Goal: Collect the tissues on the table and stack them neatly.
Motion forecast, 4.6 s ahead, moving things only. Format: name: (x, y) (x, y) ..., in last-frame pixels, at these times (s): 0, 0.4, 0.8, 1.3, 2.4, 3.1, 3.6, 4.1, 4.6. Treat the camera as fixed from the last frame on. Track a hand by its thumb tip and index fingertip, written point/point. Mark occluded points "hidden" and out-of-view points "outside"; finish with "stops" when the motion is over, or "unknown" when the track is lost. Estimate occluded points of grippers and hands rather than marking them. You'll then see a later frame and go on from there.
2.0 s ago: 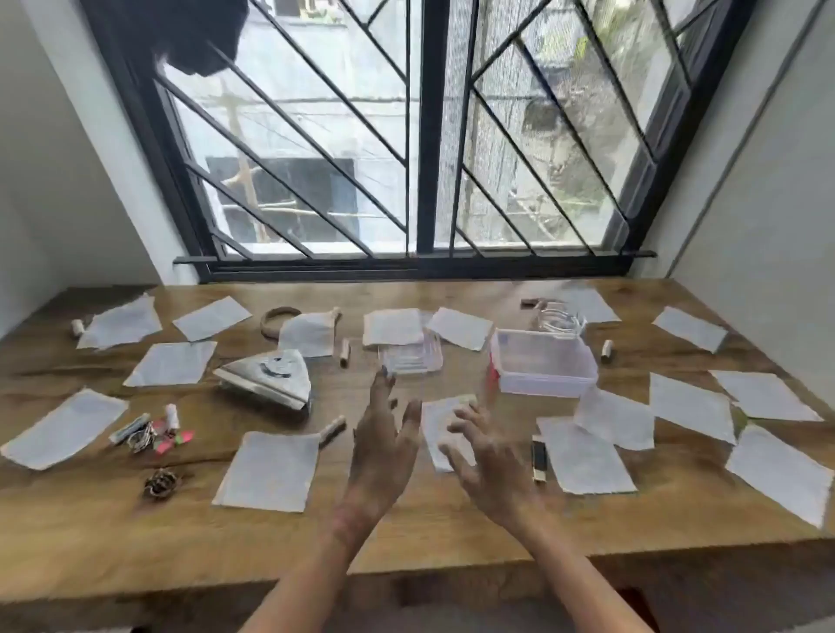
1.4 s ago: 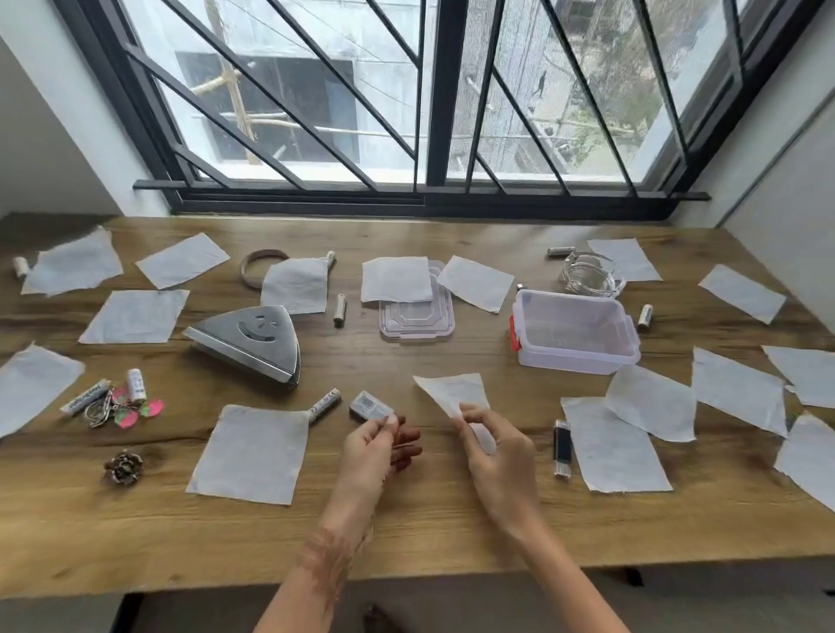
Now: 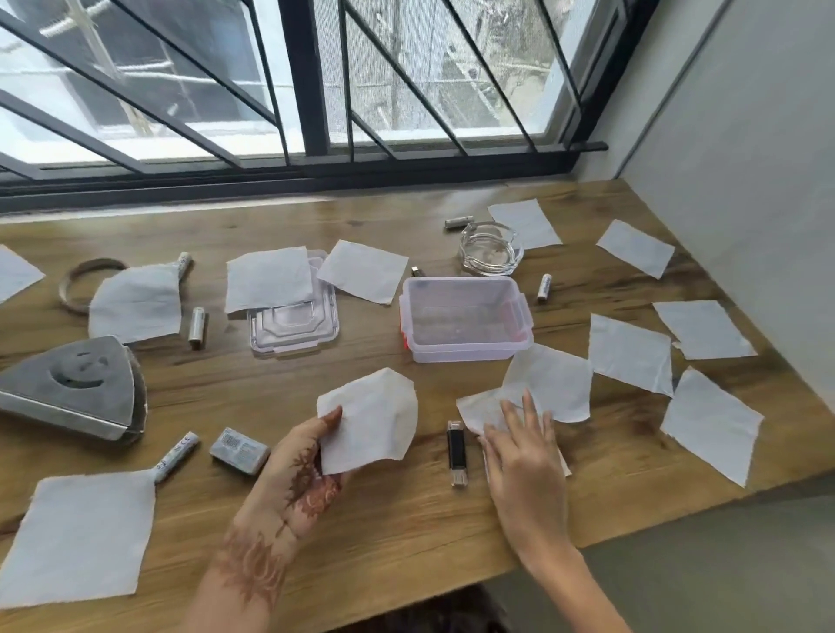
white tissue: (369, 420) (395, 446) hidden hidden hidden hidden hidden hidden hidden
white tissue: (502, 424) (468, 425) (422, 460) (441, 451) (462, 449) hidden hidden hidden hidden
white tissue: (551, 381) (551, 381) (551, 381) (551, 378) (494, 390) (486, 403) (503, 378) hidden hidden
white tissue: (631, 354) (631, 354) (631, 354) (631, 354) (631, 354) (638, 354) (629, 348) (557, 348) (556, 342)
left hand: (342, 404)/(365, 407) (378, 430)/(396, 430) (389, 417)/(433, 420) (414, 438)/(428, 432) (462, 398)/(476, 400) (481, 399)/(488, 385) (497, 370)/(511, 355) (527, 346)/(574, 347) (544, 330)/(564, 326)
right hand: (484, 450)/(487, 427) (474, 429)/(467, 391) (449, 464)/(412, 462) (502, 411)/(539, 361) (499, 434)/(485, 400) (590, 353)/(613, 324) (620, 351)/(611, 340) (574, 384)/(555, 346) (632, 372)/(645, 331)

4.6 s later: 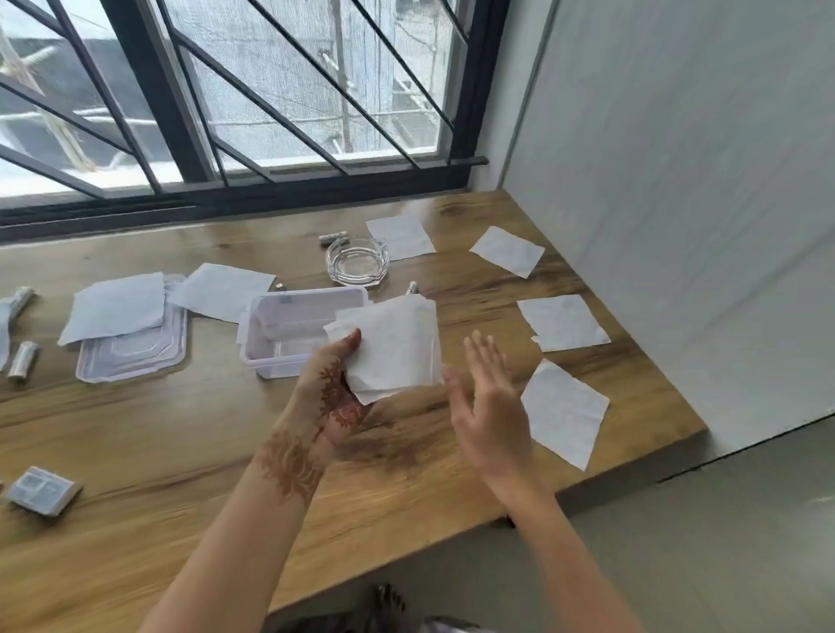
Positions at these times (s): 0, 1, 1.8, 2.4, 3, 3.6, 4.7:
white tissue: (391, 345) (426, 352) hidden hidden hidden hidden hidden
white tissue: (565, 412) (516, 326) (397, 336) (393, 333) hidden hidden hidden
white tissue: (564, 322) (564, 322) (564, 322) (555, 317) (374, 302) (349, 282) hidden
white tissue: (508, 252) (508, 252) (508, 252) (508, 252) (508, 252) (508, 252) (356, 308)
left hand: (364, 333)/(381, 327) (403, 339)/(423, 334) (376, 326)/(394, 320) (369, 322)/(388, 315) (348, 306)/(372, 296) (328, 273)/(341, 263) (334, 270)/(347, 267)
right hand: (438, 365)/(463, 325) (521, 325)/(525, 376) (484, 306)/(511, 285) (543, 331)/(536, 343) (372, 297)/(371, 287) (416, 261)/(425, 258) (411, 230)/(411, 215)

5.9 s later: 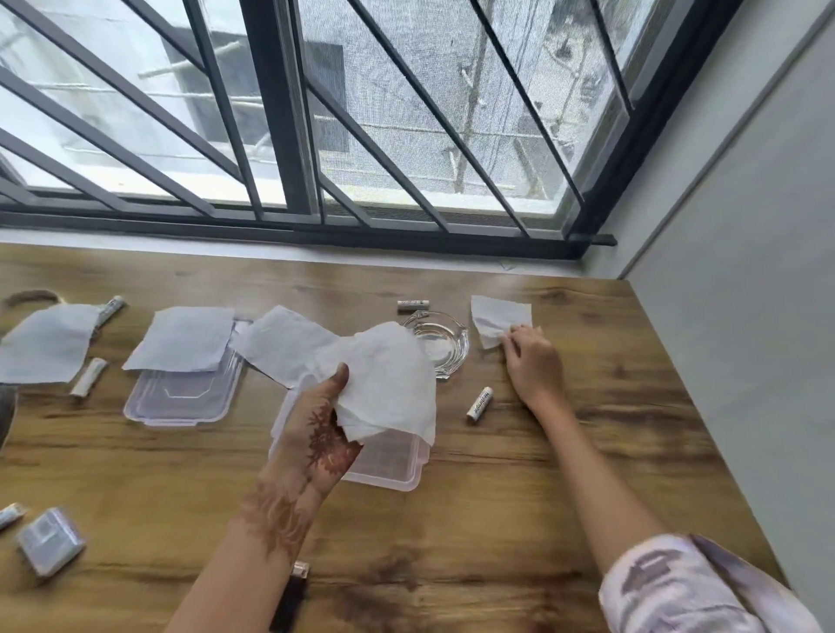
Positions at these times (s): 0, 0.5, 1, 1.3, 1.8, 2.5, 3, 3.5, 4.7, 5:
white tissue: (501, 320) (421, 339) (349, 383) (228, 398) (69, 411) hidden hidden hidden hidden hidden
white tissue: (282, 345) (282, 345) (282, 345) (282, 345) (290, 341) (79, 355) (36, 408) (7, 401) outside hidden
white tissue: (181, 339) (181, 339) (181, 339) (181, 339) (181, 339) (181, 339) (181, 339) (193, 330) (66, 337) outside
left hand: (355, 363)/(373, 353) (359, 365)/(394, 357) (325, 388)/(353, 380) (192, 405)/(219, 379) (33, 396)/(79, 379) (21, 402)/(62, 385) (14, 403)/(43, 389) outside outside outside
right hand: (506, 337)/(507, 339) (411, 351)/(413, 369) (327, 412)/(327, 395) (298, 344)/(304, 333) (255, 354)/(258, 354) (66, 419)/(63, 391) (34, 422)/(58, 390) (131, 350)/(161, 322) (45, 337)/(58, 322) outside

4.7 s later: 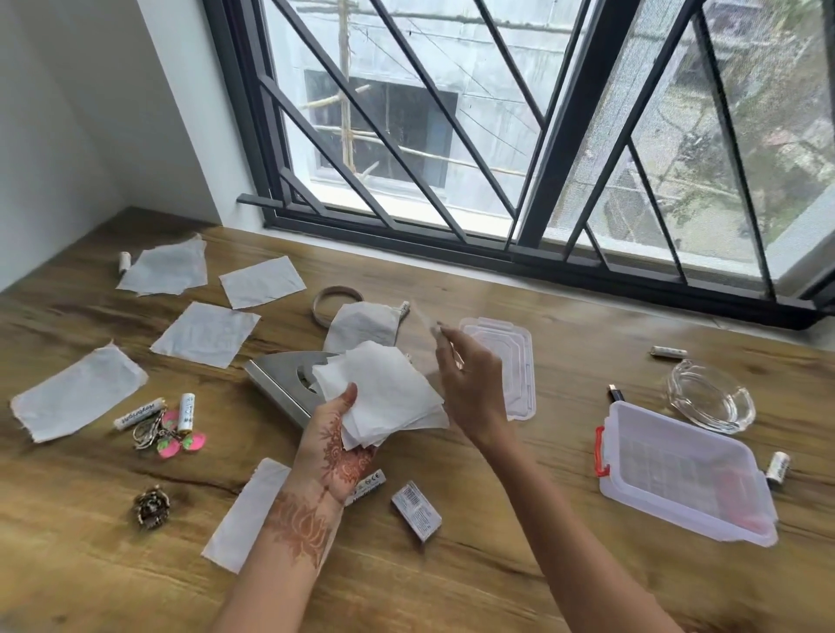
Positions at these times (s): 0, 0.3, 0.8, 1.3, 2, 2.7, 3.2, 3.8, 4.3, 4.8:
white tissue: (437, 335) (377, 393) (236, 440) (114, 508) hidden hidden hidden hidden hidden hidden
white tissue: (245, 514) (245, 514) (245, 514) (281, 502) (196, 469) (210, 490) (218, 437) (212, 391) hidden hidden
white tissue: (363, 325) (363, 325) (363, 325) (363, 325) (363, 325) (363, 325) (330, 328) (278, 332) (155, 391) (88, 404)
left hand: (366, 380)/(370, 379) (349, 388)/(382, 381) (211, 431)/(239, 417) (69, 517)/(86, 482) (140, 499)/(167, 470) (154, 499)/(164, 472) (165, 437)/(186, 437) (174, 381)/(184, 378) (108, 380)/(142, 375) (16, 391)/(34, 385)
right hand: (439, 334)/(436, 322) (359, 423)/(353, 394) (286, 473)/(282, 436) (248, 563)/(233, 541) (178, 504)/(150, 472) (344, 396)/(338, 369) unknown

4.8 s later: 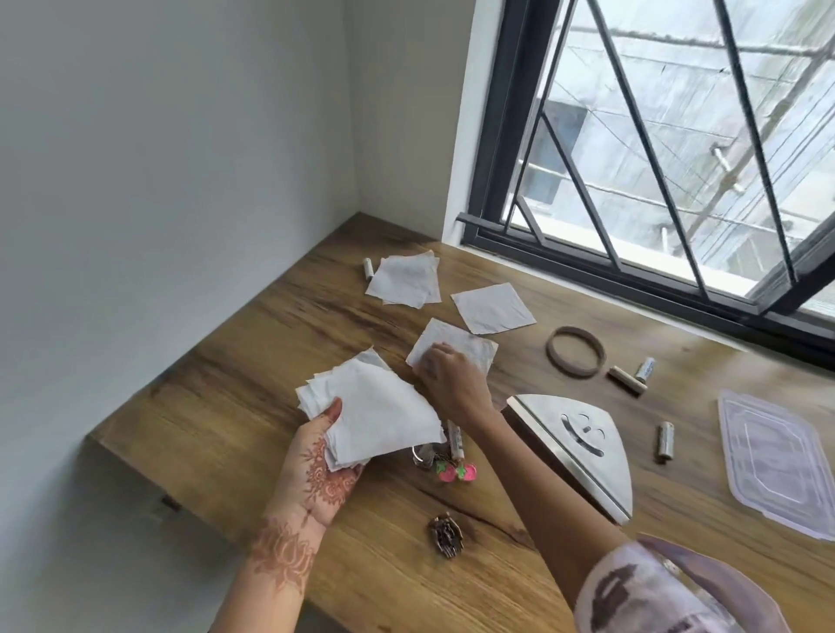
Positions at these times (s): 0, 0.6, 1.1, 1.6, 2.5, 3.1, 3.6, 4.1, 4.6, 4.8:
white tissue: (453, 348) (406, 353) (345, 425) (299, 447) hidden hidden hidden hidden hidden hidden
white tissue: (368, 358) (368, 358) (368, 358) (355, 387) (358, 398) (370, 394) (377, 387) hidden hidden hidden
white tissue: (493, 308) (493, 308) (493, 308) (493, 308) (493, 308) (494, 306) (472, 308) (390, 380) (368, 384) (369, 377)
left hand: (347, 394)/(360, 391) (353, 392)/(368, 388) (324, 419)/(342, 416) (268, 445)/(280, 450) (309, 379)/(364, 383) (348, 382)/(357, 366) (357, 373)/(366, 361) (344, 363)/(401, 367) (354, 373)/(369, 362) (353, 363)/(362, 354)
right hand: (421, 363)/(424, 368) (392, 379)/(388, 361) (358, 419)/(356, 409) (402, 382)/(400, 393) (344, 435)/(339, 423) (464, 329)/(471, 317) (471, 311)/(469, 314) (349, 429)/(356, 424) (394, 329)/(394, 328) (424, 281)/(433, 280)

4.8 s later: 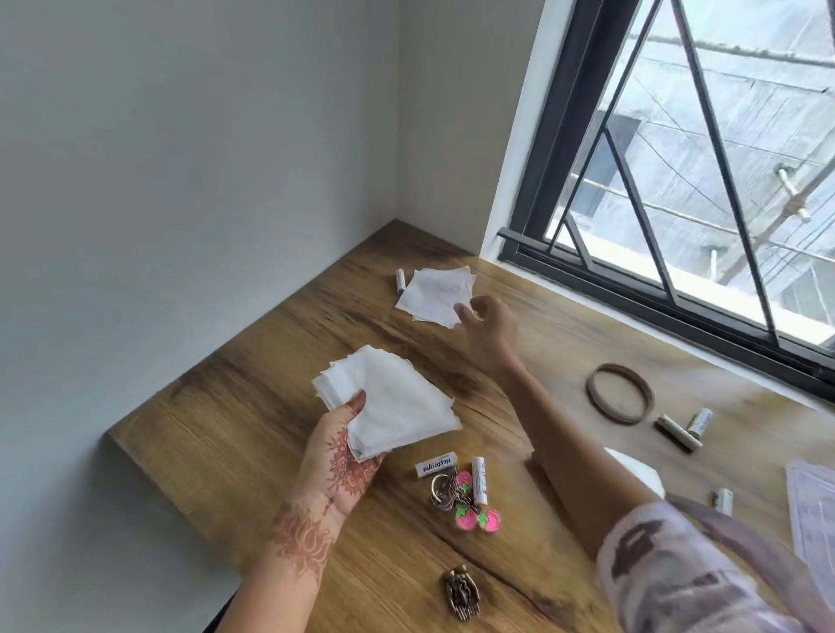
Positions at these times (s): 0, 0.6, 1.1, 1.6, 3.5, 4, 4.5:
white tissue: (391, 402) (397, 374) (396, 393) hidden hidden hidden hidden
white tissue: (436, 295) (434, 296) (501, 299) (423, 430) hidden hidden outside
steel napkin holder: (626, 472) (626, 472) (626, 472) (626, 472) (708, 557) outside outside
left hand: (376, 390)/(387, 381) (380, 372)/(383, 376) (381, 382)/(394, 367) (375, 399)/(429, 404) unknown
right hand: (458, 303)/(468, 300) (457, 290)/(465, 288) (510, 291)/(511, 290) (428, 489)/(414, 446) (677, 605)/(730, 617) outside outside

